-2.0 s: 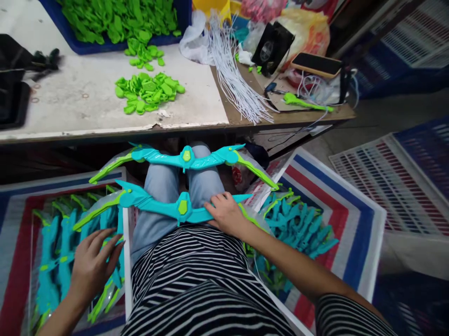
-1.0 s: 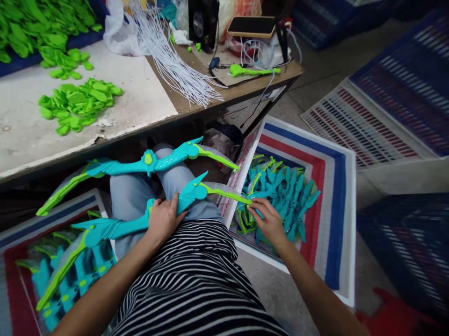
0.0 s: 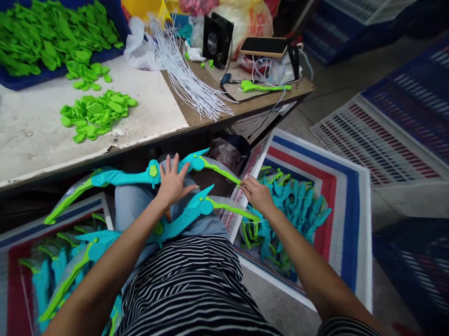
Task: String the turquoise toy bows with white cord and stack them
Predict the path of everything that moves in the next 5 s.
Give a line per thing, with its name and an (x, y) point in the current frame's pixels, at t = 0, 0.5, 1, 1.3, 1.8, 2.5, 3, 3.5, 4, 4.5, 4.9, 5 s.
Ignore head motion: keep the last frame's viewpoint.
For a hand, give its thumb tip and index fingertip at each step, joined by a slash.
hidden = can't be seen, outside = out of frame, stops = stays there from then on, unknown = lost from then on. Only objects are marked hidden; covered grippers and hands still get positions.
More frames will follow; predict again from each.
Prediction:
turquoise and green toy bow: (159, 231) (155, 234) (159, 227) (153, 219) (122, 202) (155, 202) (156, 238) stops
turquoise and green toy bow: (154, 173) (155, 193) (156, 190) (157, 190) (109, 167) (126, 198) (127, 222) (142, 193) (148, 190) (145, 188) stops
white cord: hidden hidden hidden hidden hidden hidden hidden (275, 200) (282, 125) (213, 153) (222, 151) (232, 145)
left hand: (195, 186)/(189, 164) (183, 183)/(184, 169) (193, 223)/(175, 188) (187, 204)/(177, 177) (138, 178)/(99, 130) (90, 213)/(99, 199) (126, 258)/(129, 253) (165, 193)/(157, 179) (248, 165)/(249, 176) (221, 139)/(224, 141) (232, 144)/(234, 146) (236, 145)/(238, 148)

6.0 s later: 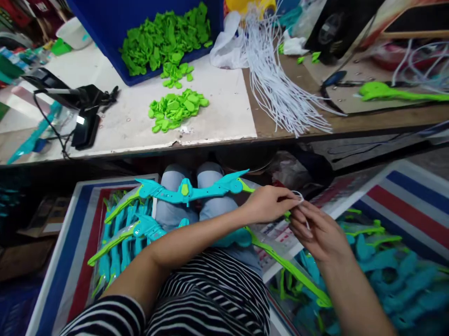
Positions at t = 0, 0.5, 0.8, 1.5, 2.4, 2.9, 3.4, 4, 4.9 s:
turquoise and green toy bow: (186, 235) (186, 235) (186, 235) (186, 235) (186, 235) (186, 235) (186, 235) (177, 229) (176, 229)
turquoise and green toy bow: (185, 191) (189, 193) (187, 190) (188, 186) stops
white cord: hidden hidden hidden hidden hidden hidden hidden (348, 306) (330, 299)
white cord: (302, 203) (316, 215) (307, 221) (308, 197) (296, 187) (241, 193) (229, 203) (217, 204) (217, 204)
left hand: (295, 201)/(300, 205) (294, 216)/(294, 224) (283, 207)/(287, 209) (283, 194)/(287, 197) (285, 196)/(288, 197) (193, 192)/(189, 196) (161, 204)/(158, 200) (310, 306)/(310, 302) (303, 300)/(308, 302)
right hand: (296, 207)/(296, 208) (323, 216)/(319, 219) (317, 220)/(313, 224) (303, 197)/(300, 200) (296, 191)/(291, 187) (295, 188)/(292, 188) (313, 189)/(307, 196) (341, 315)/(325, 306) (322, 307)/(312, 295)

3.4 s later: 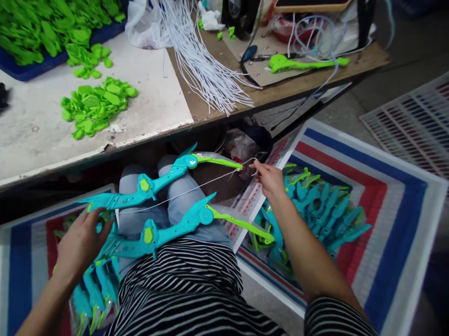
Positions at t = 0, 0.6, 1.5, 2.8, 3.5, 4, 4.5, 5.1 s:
turquoise and green toy bow: (149, 237) (146, 236) (146, 235) (172, 222) (174, 229) (172, 220) (169, 222) (137, 250)
white cord: hidden (286, 243) (275, 243) (105, 320) (90, 305) (82, 297) (81, 296) (63, 321)
white cord: (186, 193) (175, 198) stops
left hand: (112, 219)/(110, 215) (264, 254)/(264, 250) (259, 251)/(263, 251) outside (51, 314)/(84, 299) (7, 278)/(31, 274) (13, 273)/(31, 270) outside/(27, 272)
right hand: (251, 159)/(250, 166) (280, 253)/(273, 249) (270, 251)/(264, 245) (230, 210)/(234, 195) (149, 247)/(137, 237) (148, 237)/(144, 223) (144, 241)/(144, 224) (146, 241)/(140, 232)

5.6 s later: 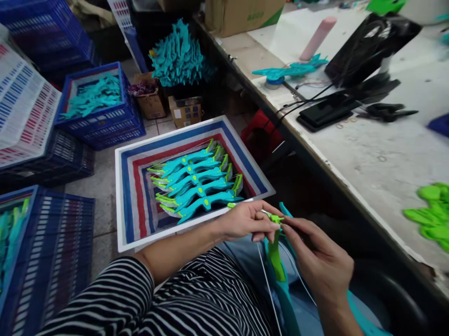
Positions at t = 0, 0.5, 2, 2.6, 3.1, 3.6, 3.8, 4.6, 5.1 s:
turquoise and green toy bow: (286, 303) (300, 328) outside outside outside (288, 324) outside outside outside
turquoise and green toy bow: (337, 294) (337, 294) (337, 294) (337, 294) (337, 294) (337, 294) (337, 294) (350, 304) (363, 318)
white cord: (269, 285) (279, 301) outside outside (272, 320) (232, 296) (219, 296) (236, 277) (236, 277)
white cord: (307, 291) (307, 291) (307, 291) (307, 291) (307, 291) (307, 291) outside outside hidden
left hand: (287, 226)/(282, 218) (294, 223)/(286, 217) (317, 211)/(304, 209) (309, 209)/(308, 213) (276, 217)/(271, 220) (224, 223)/(226, 223) (210, 224)/(210, 224) (274, 242)/(273, 242) (409, 284)/(378, 295)
right hand: (282, 225)/(280, 218) (289, 223)/(286, 227) (309, 204)/(304, 203) (307, 209)/(301, 208) (282, 218)/(276, 221) (239, 226)/(233, 225) (275, 246)/(270, 241) (308, 265)/(314, 258) (324, 271)/(321, 262)

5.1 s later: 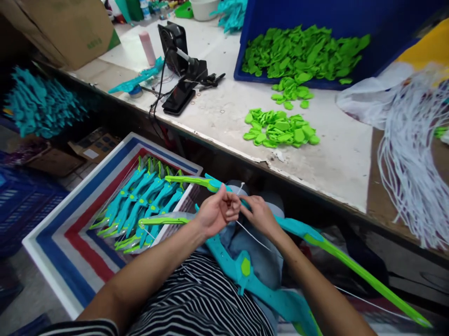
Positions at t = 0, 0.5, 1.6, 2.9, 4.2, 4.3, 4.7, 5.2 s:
turquoise and green toy bow: (263, 214) (263, 213) (259, 211) (220, 204) (198, 196) (197, 194) (200, 190) (228, 213)
white cord: (263, 245) (237, 231) (234, 225) (216, 201) (194, 184) (195, 183) (202, 193) (194, 199)
left hand: (232, 184)/(234, 200) (183, 173)/(183, 178) (183, 164)/(181, 166) (185, 176)/(191, 176) (178, 170)/(174, 171) (178, 171)/(174, 171) (183, 175)/(186, 174) (182, 183)/(184, 185)
right hand: (237, 203)/(237, 198) (245, 203)/(243, 201) (244, 204)/(242, 202) (206, 138)/(209, 143) (172, 171)/(171, 168) (171, 172)/(170, 171) (177, 172)/(177, 173) (182, 182)/(181, 185)

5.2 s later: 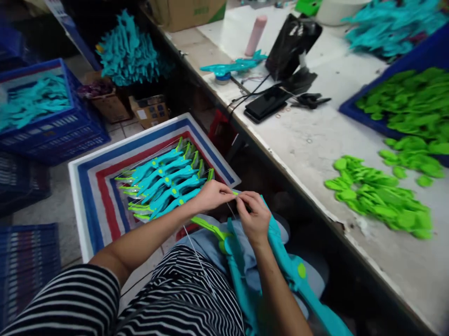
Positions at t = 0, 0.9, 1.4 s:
turquoise and green toy bow: (249, 303) (249, 303) (263, 297)
turquoise and green toy bow: (298, 273) (300, 277) (302, 312)
white cord: (205, 275) (205, 275) (308, 275)
white cord: (234, 215) (267, 296) (316, 287)
left hand: (235, 196)/(235, 198) (175, 211)/(175, 214) (260, 273)/(275, 272)
right hand: (240, 197)/(235, 198) (283, 267)/(298, 253) (294, 281)/(279, 271)

